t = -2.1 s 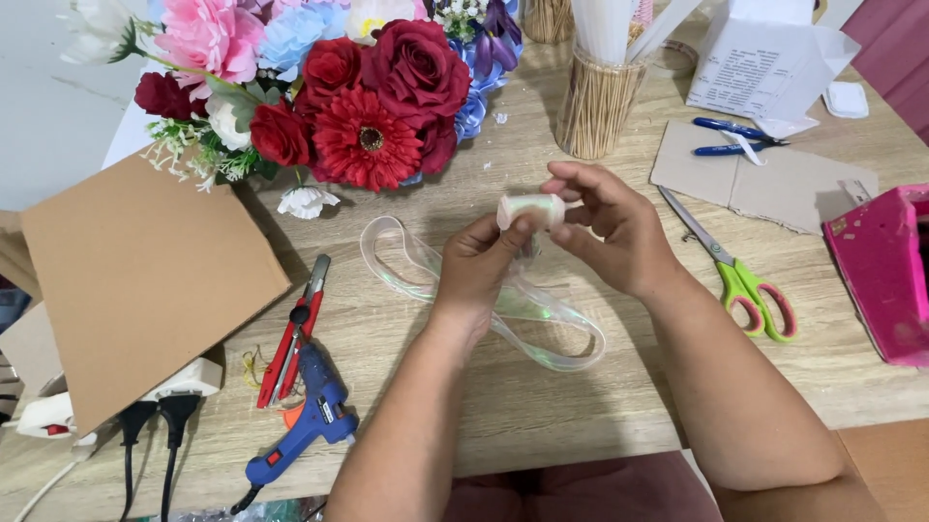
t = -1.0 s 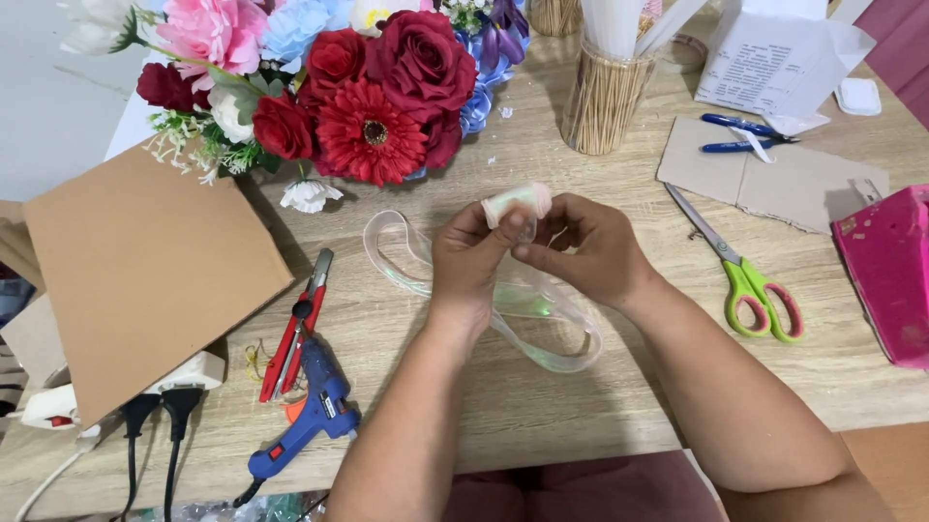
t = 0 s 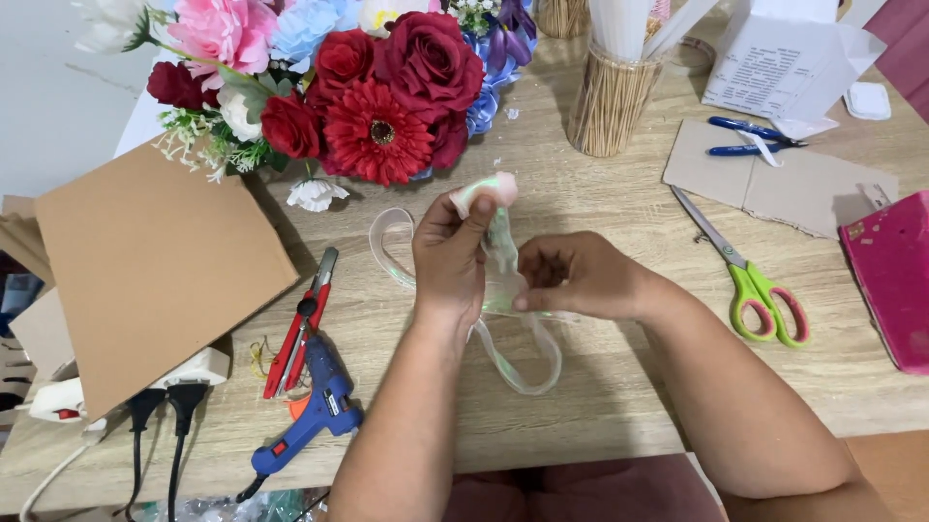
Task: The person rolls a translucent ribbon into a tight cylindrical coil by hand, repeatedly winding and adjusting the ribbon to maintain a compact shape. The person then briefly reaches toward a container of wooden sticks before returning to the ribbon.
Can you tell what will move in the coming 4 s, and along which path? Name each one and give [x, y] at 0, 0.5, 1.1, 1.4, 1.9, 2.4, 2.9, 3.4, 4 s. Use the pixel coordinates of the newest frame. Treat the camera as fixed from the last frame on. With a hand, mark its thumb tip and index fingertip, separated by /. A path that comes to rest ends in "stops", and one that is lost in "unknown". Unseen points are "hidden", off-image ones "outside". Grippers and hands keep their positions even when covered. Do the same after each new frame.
translucent iridescent ribbon: [488, 194] [514, 205] [489, 200] [497, 200] [497, 199] [544, 192] [548, 195] [540, 203] [561, 186]
left hand: [493, 192]/[481, 198] [513, 202]/[511, 193] [484, 199]/[483, 196] [495, 200]/[493, 199] [495, 192]/[490, 194] [549, 216]/[536, 216] [524, 203]/[533, 213] [526, 202]/[527, 218] [561, 235]/[550, 229]
right hand: [518, 304]/[513, 280] [514, 271]/[521, 257] [517, 269]/[522, 257] [527, 253]/[516, 225] [552, 220]/[546, 200] [558, 204]/[561, 173] [568, 196]/[559, 196] [565, 214]/[552, 192] [572, 200]/[585, 168]

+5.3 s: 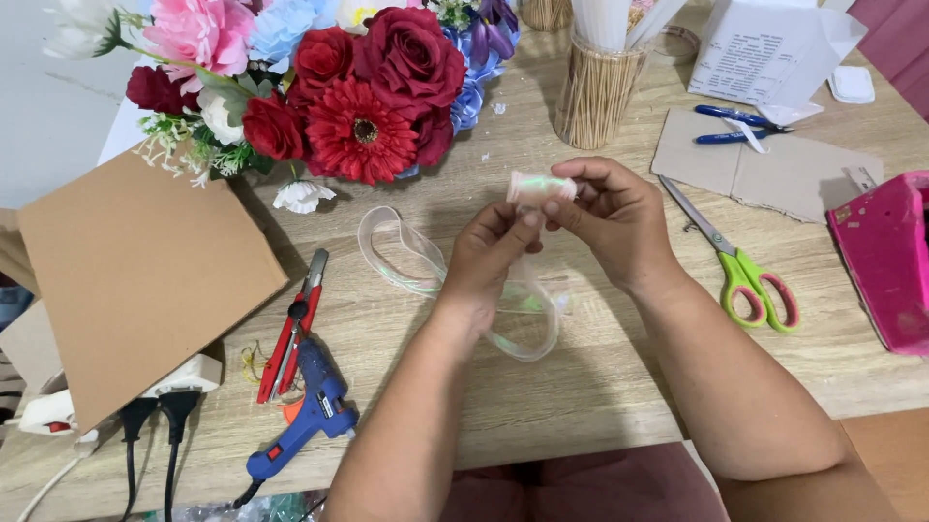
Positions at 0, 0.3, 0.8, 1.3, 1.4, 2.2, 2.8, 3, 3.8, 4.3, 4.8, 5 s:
translucent iridescent ribbon: [540, 188] [528, 200] [516, 201] [519, 201] [517, 201] [544, 190] [536, 202] [530, 203] [503, 188] [518, 196] [544, 191] [546, 186]
left hand: [539, 212]/[534, 211] [526, 208]/[516, 204] [514, 199]/[503, 203] [518, 203]/[508, 201] [520, 204]/[508, 200] [520, 206]/[515, 204] [543, 220]/[537, 207] [531, 209]/[524, 206] [503, 203]/[500, 194] [525, 214]/[484, 196] [552, 230]/[539, 208] [553, 228]/[542, 198]
right hand: [549, 206]/[562, 169] [528, 229]/[540, 170] [537, 234]/[538, 182] [548, 225]/[540, 176] [542, 236]/[534, 178] [553, 203]/[560, 165] [541, 202]/[545, 182] [537, 200]/[539, 182] [532, 216]/[539, 186] [543, 195]/[543, 172] [557, 189]/[560, 162] [540, 220]/[557, 149]

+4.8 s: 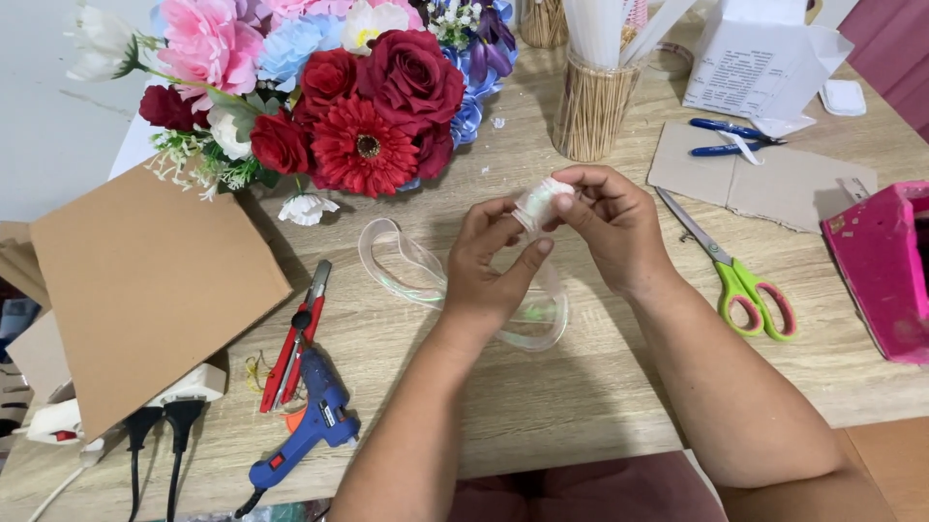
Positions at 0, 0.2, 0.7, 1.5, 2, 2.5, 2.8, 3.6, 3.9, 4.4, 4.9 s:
translucent iridescent ribbon: [541, 203] [543, 198] [548, 223] [559, 253] [554, 257] [508, 198] [533, 209] [566, 241] [528, 200] [552, 215] [538, 212]
left hand: [550, 240]/[537, 219] [551, 239]/[540, 210] [537, 238]/[536, 226] [548, 287]/[556, 252] [532, 277]/[545, 258] [498, 220]/[499, 206] [520, 229]/[523, 219] [548, 267]/[560, 250] [520, 249]/[521, 205] [526, 230]/[515, 228] [512, 221]/[513, 245]
right hand: [555, 201]/[557, 175] [538, 230]/[554, 163] [549, 216]/[551, 165] [567, 191]/[554, 188] [590, 182]/[576, 191] [539, 246]/[526, 196] [524, 232]/[531, 221] [559, 197]/[560, 191] [543, 234]/[542, 209] [601, 197]/[591, 162] [558, 208]/[578, 151]

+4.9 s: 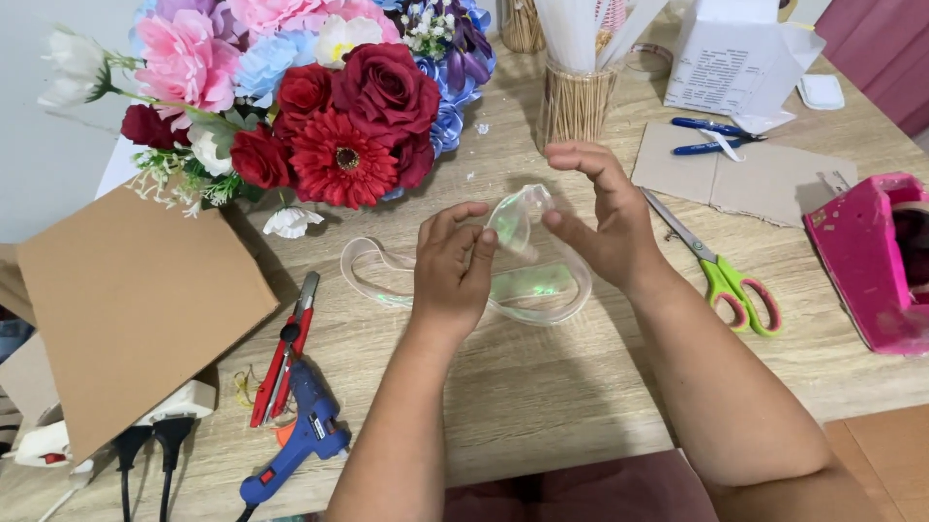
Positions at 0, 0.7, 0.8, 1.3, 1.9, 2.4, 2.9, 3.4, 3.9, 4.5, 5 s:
translucent iridescent ribbon: [517, 219] [506, 240] [514, 246] [493, 223] [409, 217] [441, 198] [500, 215] [474, 203] [476, 197] [507, 211] [503, 209]
left hand: [491, 229]/[494, 252] [476, 232]/[491, 251] [483, 233]/[495, 253] [457, 221]/[478, 231] [333, 230]/[350, 207] [278, 229]/[282, 204] [477, 224]/[485, 222] [476, 224]/[467, 205] [492, 235]/[472, 204] [504, 248]/[493, 218] [501, 247]/[489, 213]
right hand: [536, 215]/[553, 158] [507, 251]/[507, 209] [494, 244]/[495, 220] [492, 252]/[482, 253] [531, 232]/[515, 238] [644, 153]/[645, 122] [495, 260]/[499, 232] [495, 262]/[499, 229] [503, 264]/[496, 220] [508, 231]/[512, 224] [522, 235]/[524, 219]

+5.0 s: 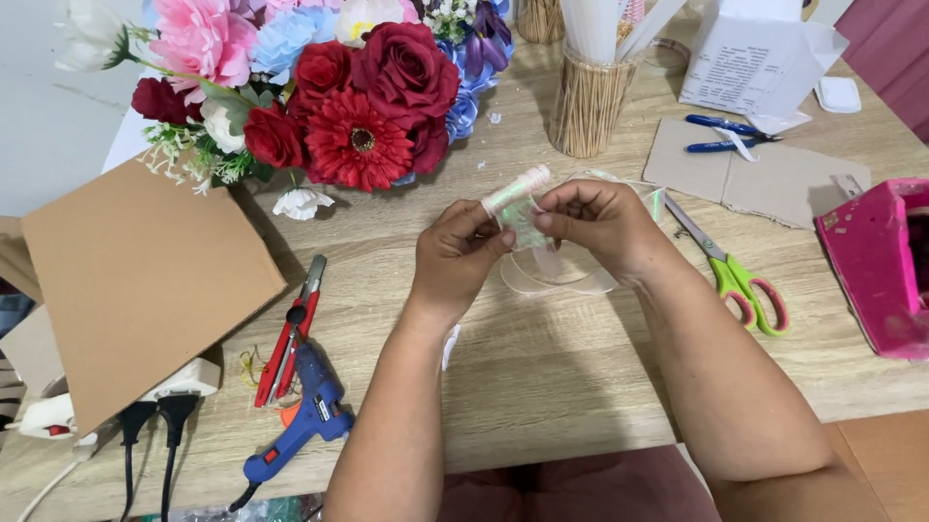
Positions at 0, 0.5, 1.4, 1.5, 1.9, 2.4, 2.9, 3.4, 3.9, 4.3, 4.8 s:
translucent iridescent ribbon: [517, 197] [511, 184] [512, 189] [512, 188] [534, 196] [529, 197] [530, 197] [538, 215] [539, 218] [592, 187] [535, 207]
left hand: [514, 235]/[502, 201] [525, 237]/[512, 204] [518, 240]/[506, 221] [517, 243]/[507, 222] [535, 259]/[528, 235] [529, 253]/[523, 219] [527, 254]/[521, 218] [533, 258]/[528, 228] [522, 249]/[528, 224] [452, 220]/[464, 200] [535, 222]/[526, 203]
right hand: [535, 224]/[538, 208] [524, 238]/[527, 221] [538, 223]/[543, 210] [540, 222]/[545, 210] [531, 223]/[525, 213] [553, 213]/[565, 161] [543, 213]/[557, 183] [542, 227]/[542, 199] [547, 224]/[551, 205] [615, 169]/[621, 152] [539, 215]/[545, 191]

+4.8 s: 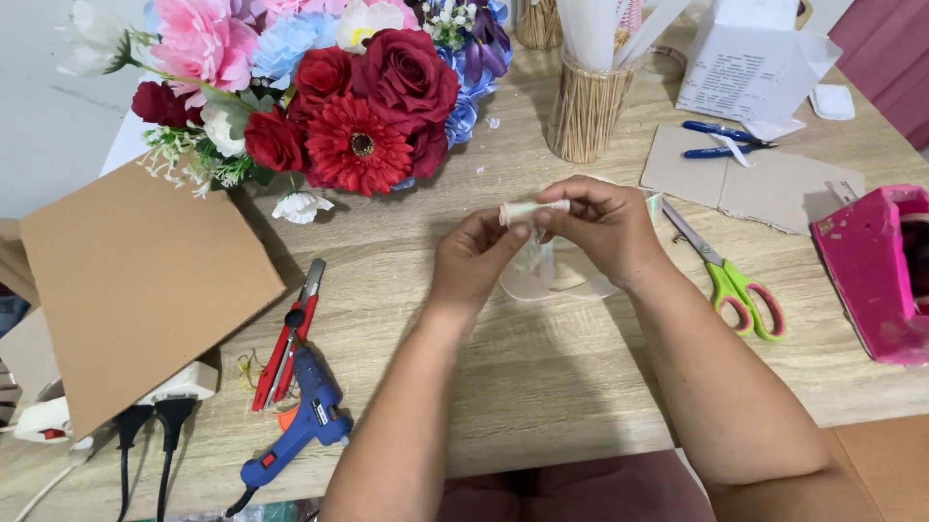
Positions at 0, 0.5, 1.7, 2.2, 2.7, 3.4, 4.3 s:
translucent iridescent ribbon: [533, 213] [511, 216] [506, 209] [528, 202] [583, 165] [517, 235] [512, 243]
left hand: [532, 228]/[523, 209] [514, 215]/[517, 219] [506, 212]/[511, 225] [523, 227]/[518, 226] [518, 235]/[513, 224] [481, 221]/[497, 215] [499, 230]/[507, 211]
right hand: [537, 220]/[542, 197] [519, 234]/[518, 214] [527, 229]/[525, 216] [538, 210]/[542, 184] [636, 143]/[636, 132] [537, 226]/[530, 220] [525, 230]/[525, 229]

